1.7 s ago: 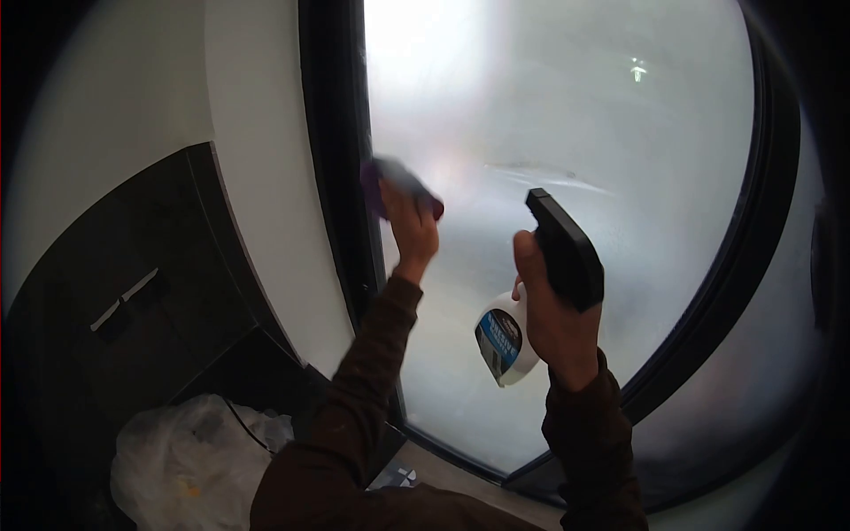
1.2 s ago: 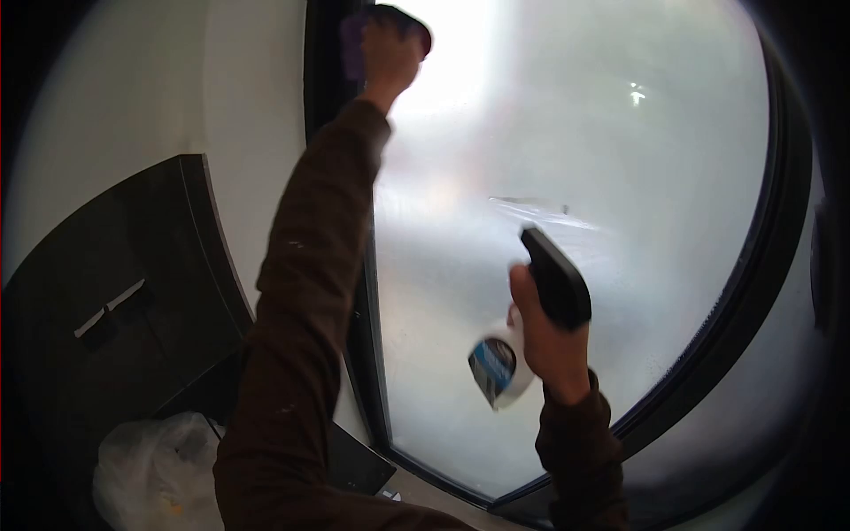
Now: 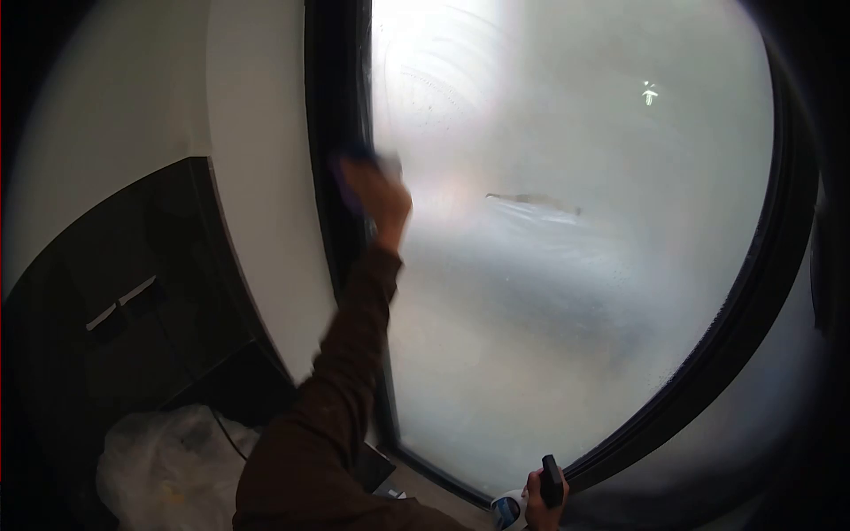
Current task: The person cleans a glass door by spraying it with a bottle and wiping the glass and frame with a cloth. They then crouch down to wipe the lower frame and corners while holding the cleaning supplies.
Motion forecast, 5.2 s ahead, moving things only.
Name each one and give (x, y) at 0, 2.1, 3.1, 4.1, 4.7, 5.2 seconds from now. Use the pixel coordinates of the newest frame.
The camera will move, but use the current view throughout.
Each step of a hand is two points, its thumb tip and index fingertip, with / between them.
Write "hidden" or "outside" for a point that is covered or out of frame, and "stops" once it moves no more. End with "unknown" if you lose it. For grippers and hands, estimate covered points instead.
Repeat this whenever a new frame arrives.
purple cleaning cloth: (364, 177) hidden (421, 322) (386, 71) (570, 58) (633, 235)
white spray bottle with black trigger: (526, 500) (486, 420) (508, 505) (564, 524) (547, 527) (695, 414)
left hand: (392, 166)/(364, 153) (358, 113)/(330, 95) (435, 329)/(413, 313) (414, 68)/(377, 54) (574, 93)/(568, 41) (612, 272)/(654, 228)
right hand: (528, 477)/(541, 461) (500, 407)/(499, 411) (537, 475)/(529, 481) (552, 519)/(559, 505) (570, 494)/(572, 489) (748, 331)/(740, 319)

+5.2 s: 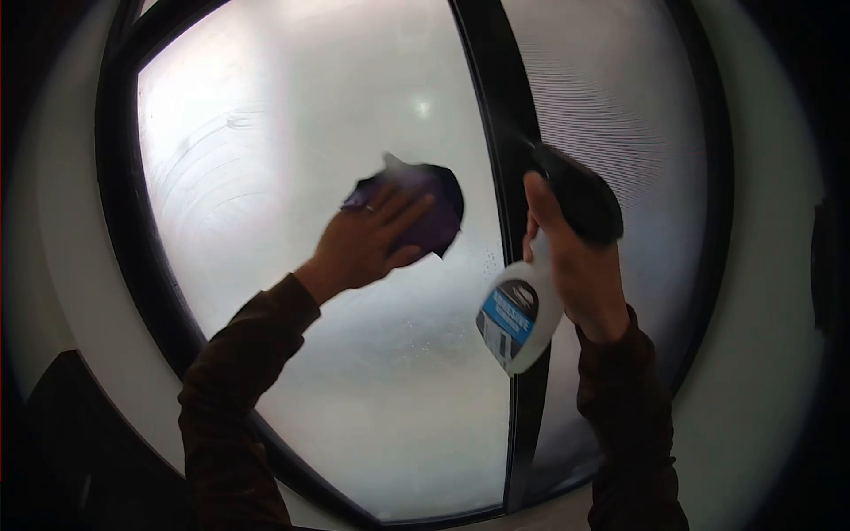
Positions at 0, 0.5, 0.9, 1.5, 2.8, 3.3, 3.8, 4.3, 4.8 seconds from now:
purple cleaning cloth: (409, 208) (340, 21) (453, 192) hidden (485, 395) (495, 286) (362, 380) (468, 366) (361, 452)
white spray bottle with black trigger: (539, 272) (553, 233) (597, 360) hidden (590, 400) (550, 424) (532, 435) (494, 432) (512, 444)
left hand: (412, 246)/(421, 191) (372, 22)/outside (475, 224)/(478, 182) unknown
right hand: (519, 185)/(517, 188) (512, 135)/(523, 169) (608, 291)/(599, 295) unknown

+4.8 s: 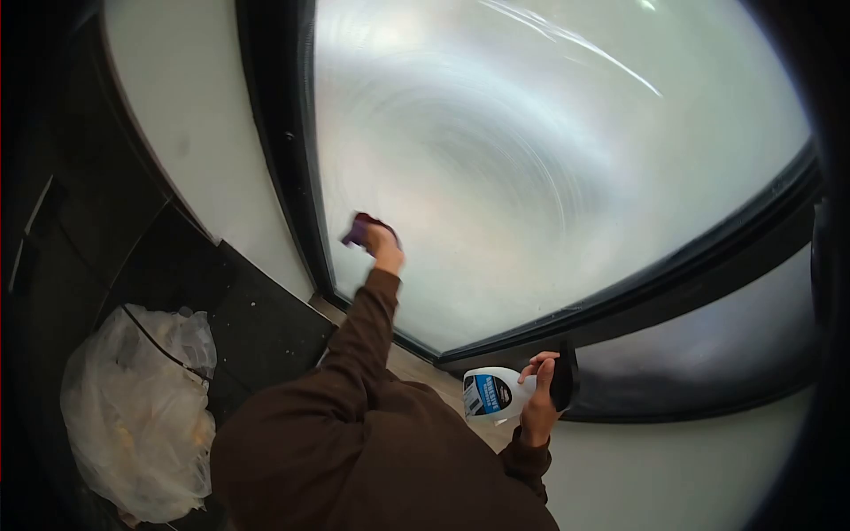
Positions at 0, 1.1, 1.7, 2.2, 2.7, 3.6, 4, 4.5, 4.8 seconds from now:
purple cleaning cloth: (369, 232) (370, 30) (315, 204) (292, 85) (291, 149) (329, 198) (386, 194) (394, 267) (325, 174)
white spray bottle with black trigger: (515, 390) (510, 381) (510, 379) (509, 377) (506, 375) (486, 353) (496, 365) (512, 395) (514, 413)
left hand: (359, 213)/(363, 217) (391, 45)/(356, 8) (308, 192)/(318, 190) (316, 78)/(284, 70) (290, 144)/(288, 144) (339, 195)/(341, 195) (400, 182)/(390, 176) (384, 255)/(383, 260) (340, 175)/(316, 171)
right hand: (550, 360)/(537, 361) (550, 352)/(536, 357) (548, 348)/(536, 355) (541, 347)/(531, 352) (533, 341)/(527, 348) (480, 318)/(489, 328) (497, 319)/(501, 333) (533, 363)/(528, 369) (535, 383)/(531, 391)

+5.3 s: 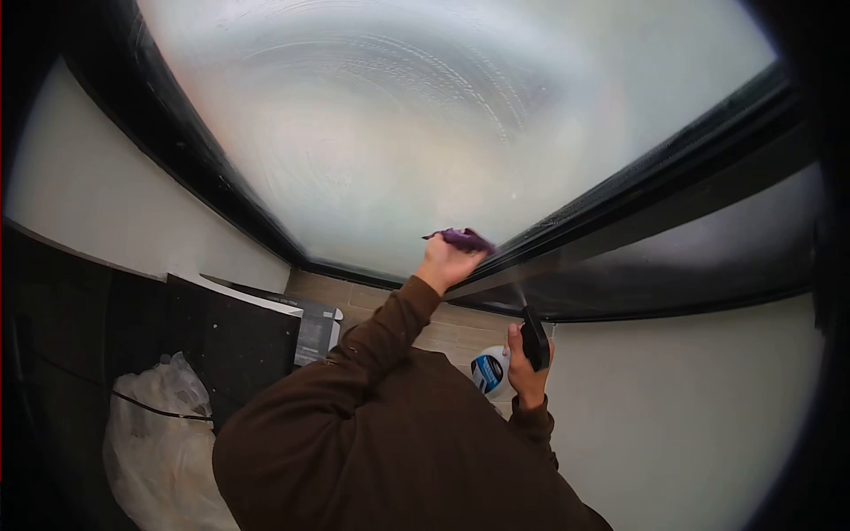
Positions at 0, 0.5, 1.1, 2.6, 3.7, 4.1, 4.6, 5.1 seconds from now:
purple cleaning cloth: (461, 242) (465, 225) (510, 210) (341, 218) (246, 208) (177, 164) (117, 116) hidden
white spray bottle with black trigger: (506, 362) (514, 367) (508, 371) hidden (286, 258) (304, 275) (300, 292) hidden
left hand: (443, 230)/(453, 230) (493, 232)/(458, 213) (511, 210)/(523, 216) (311, 202)/(320, 196) (258, 211)/(247, 203) (178, 151)/(182, 146) (139, 97)/(118, 93) unknown
right hand: (509, 328)/(513, 333) (520, 340)/(524, 345) (523, 345)/(525, 349) (519, 344)/(516, 348) (239, 237)/(270, 234) (262, 250)/(290, 247) (256, 250)/(288, 255) unknown

